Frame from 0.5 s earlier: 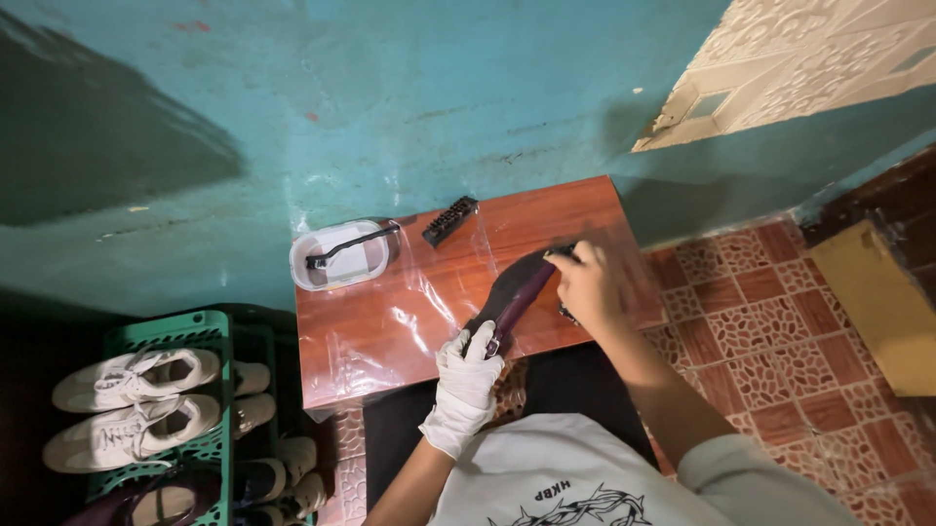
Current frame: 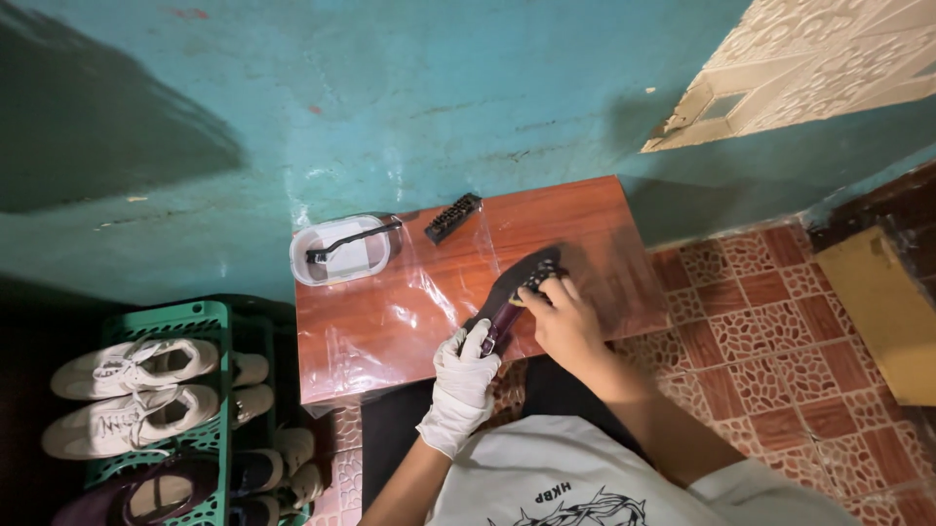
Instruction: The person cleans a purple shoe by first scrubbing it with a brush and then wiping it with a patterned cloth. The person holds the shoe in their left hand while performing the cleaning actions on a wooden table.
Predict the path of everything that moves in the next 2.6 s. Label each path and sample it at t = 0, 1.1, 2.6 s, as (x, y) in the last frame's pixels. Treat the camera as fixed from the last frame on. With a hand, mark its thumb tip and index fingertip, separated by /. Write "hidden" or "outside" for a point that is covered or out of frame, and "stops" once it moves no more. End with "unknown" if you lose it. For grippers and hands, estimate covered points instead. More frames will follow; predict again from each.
dark patterned cloth: (540, 275) (534, 275) (568, 268)
right hand: (540, 313)/(523, 296) (528, 316)/(515, 304) (577, 248)/(567, 237)

